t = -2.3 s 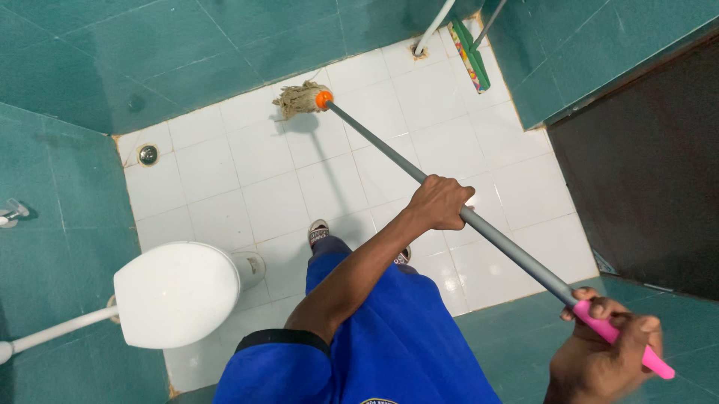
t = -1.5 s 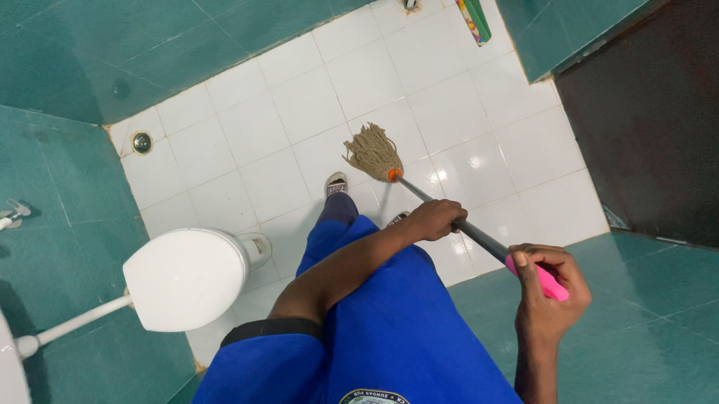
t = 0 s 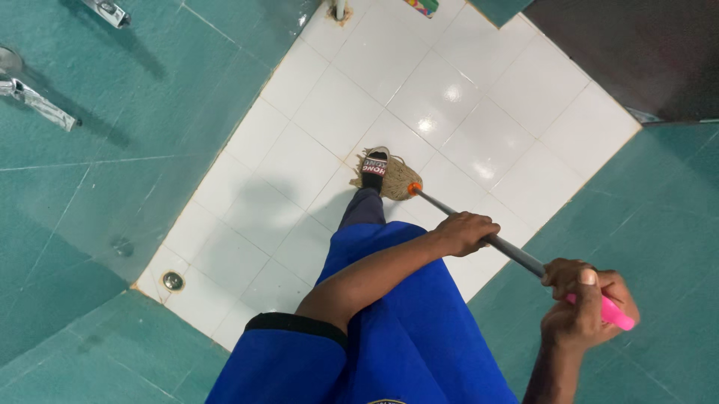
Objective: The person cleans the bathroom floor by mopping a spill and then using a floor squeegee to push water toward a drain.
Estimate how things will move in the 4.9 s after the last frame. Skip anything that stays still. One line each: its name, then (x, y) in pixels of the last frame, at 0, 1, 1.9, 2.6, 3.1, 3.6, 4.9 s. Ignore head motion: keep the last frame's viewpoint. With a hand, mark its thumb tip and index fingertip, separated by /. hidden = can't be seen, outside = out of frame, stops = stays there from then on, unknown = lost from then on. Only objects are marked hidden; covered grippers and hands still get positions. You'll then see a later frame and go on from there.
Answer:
string mop with grey pole and pink grip: (447, 210) (471, 205) (459, 246) (483, 219) (476, 211) (466, 264) (486, 239)
left hand: (490, 246)/(491, 237) (502, 246)/(509, 235) (476, 271)/(482, 265) (495, 251)/(506, 244) (498, 243)/(504, 236) (467, 274)/(476, 271) (486, 258)/(495, 252)
right hand: (590, 271)/(575, 297) (635, 281)/(611, 306) (570, 345)/(555, 361) (629, 307)/(603, 326) (635, 276)/(608, 298) (554, 365)/(537, 378) (599, 320)/(580, 336)

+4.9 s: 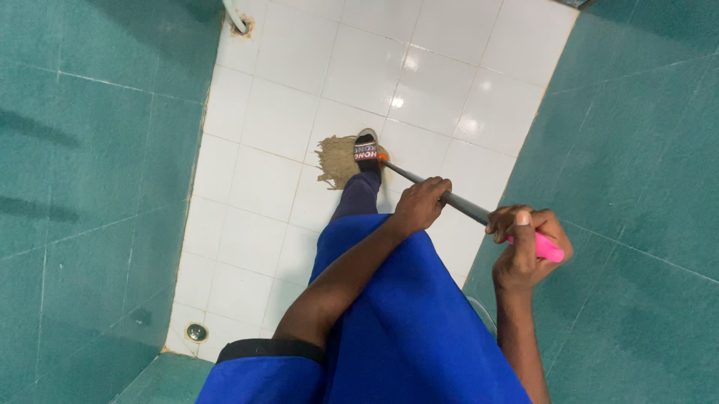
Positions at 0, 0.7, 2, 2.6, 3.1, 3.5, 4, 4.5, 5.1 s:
string mop with grey pole and pink grip: (417, 180) (407, 230) (402, 188) (415, 235) (419, 105) (401, 57) (426, 41) (488, 48) (503, 75)
left hand: (441, 200)/(447, 191) (427, 234)/(432, 227) (435, 200)/(436, 193) (492, 252)/(490, 247) (507, 150)/(505, 159) (458, 118)/(479, 115) (483, 86)/(498, 81) (542, 102)/(538, 79) (533, 124)/(529, 125)
right hand: (525, 211)/(515, 235) (475, 301)/(472, 318) (465, 245)/(475, 262) outside (660, 290)/(617, 297) (610, 160)/(582, 178) (585, 61)/(634, 20) (679, 35)/(659, 73) outside

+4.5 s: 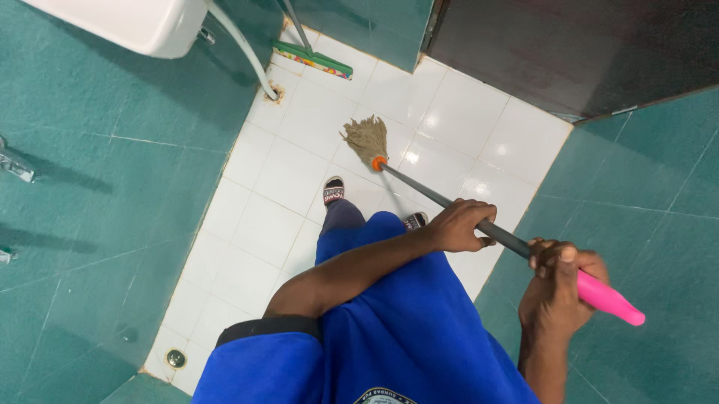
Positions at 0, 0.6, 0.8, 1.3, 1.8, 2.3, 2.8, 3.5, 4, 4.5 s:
string mop with grey pole and pink grip: (444, 202) (461, 215) (463, 217) (475, 232) (469, 229) (471, 230) (464, 225) (478, 234) (483, 239) (486, 239)
left hand: (491, 243)/(488, 225) (492, 249)/(489, 248) (491, 259)/(489, 256) (515, 277)/(500, 266) (496, 271)/(501, 265) (504, 282)/(496, 271) (475, 251)/(489, 248) (486, 266)/(497, 267) (486, 272)/(493, 272) (480, 272)/(485, 270)
right hand: (563, 253)/(554, 271) (614, 297)/(608, 305) (612, 334)/(598, 344) (669, 330)/(626, 344) (639, 360)/(620, 365) (675, 359)/(635, 375) (680, 379)/(638, 387) outside (673, 401)/outside (658, 388)/(599, 391)

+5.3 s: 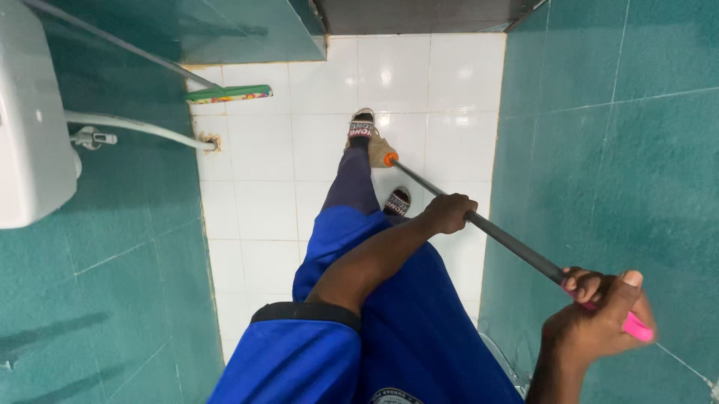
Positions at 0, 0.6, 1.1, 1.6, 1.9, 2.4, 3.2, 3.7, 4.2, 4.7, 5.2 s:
string mop with grey pole and pink grip: (436, 192) (411, 134) (399, 114) (394, 111) (398, 123) (426, 170) (431, 165) (427, 139) (420, 133) (424, 153) (444, 205)
left hand: (461, 219)/(468, 217) (452, 182)/(453, 180) (437, 171)/(450, 171) (438, 170)/(450, 169) (442, 176)/(450, 174) (452, 203)/(459, 193) (458, 203)/(464, 193) (449, 193)/(456, 183) (447, 190)/(451, 184) (449, 199)/(452, 188) (459, 229)/(461, 210)
right hand: (633, 277)/(590, 301) (604, 127)/(560, 182) (575, 86)/(536, 137) (566, 67)/(528, 115) (572, 89)/(541, 154) (612, 212)/(575, 247) (633, 205)/(596, 243) (605, 139)/(572, 190) (605, 129)/(574, 180) (588, 174)/(563, 224) (581, 280)/(566, 311)

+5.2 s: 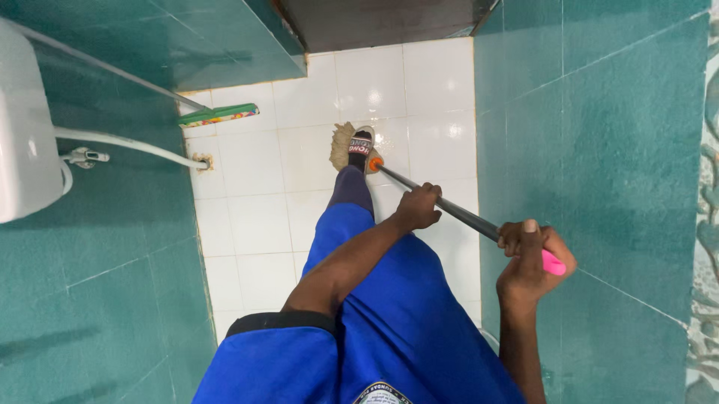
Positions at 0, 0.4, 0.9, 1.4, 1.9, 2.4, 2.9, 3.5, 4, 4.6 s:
string mop with grey pole and pink grip: (411, 185) (413, 196) (411, 171) (389, 127) (393, 157) (400, 188) (393, 161) (378, 152) (377, 160) (344, 141)
left hand: (438, 217)/(438, 198) (439, 221)/(437, 202) (449, 199)/(442, 188) (443, 156)/(431, 156) (436, 172)/(433, 170) (436, 202)/(434, 189) (441, 188)/(434, 177) (434, 181)/(423, 166) (429, 182)/(418, 170) (399, 157)/(396, 154)
right hand: (532, 222)/(523, 258) (523, 236)/(516, 267) (538, 184)/(527, 218) (513, 84)/(507, 134) (495, 164)/(497, 178) (484, 223)/(491, 243) (508, 171)/(507, 194) (491, 141)/(493, 173) (463, 158)/(467, 187) (380, 129)/(395, 140)

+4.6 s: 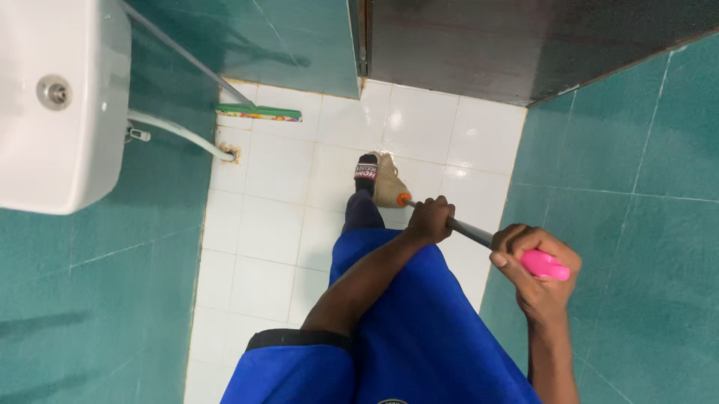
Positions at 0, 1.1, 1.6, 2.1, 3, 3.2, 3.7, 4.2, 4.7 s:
string mop with grey pole and pink grip: (415, 205) (340, 224) (112, 289) (104, 226) (32, 196) (12, 193) (31, 201) stops
green floor squeegee with long handle: (252, 107) (252, 107) (252, 107) (252, 107) (252, 107) outside outside (320, 89) (326, 137)
left hand: (449, 223)/(447, 218) (398, 234)/(387, 232) (206, 221)/(196, 225) (96, 211)/(101, 227) outside outside outside outside/(2, 253) (296, 230)/(268, 203)

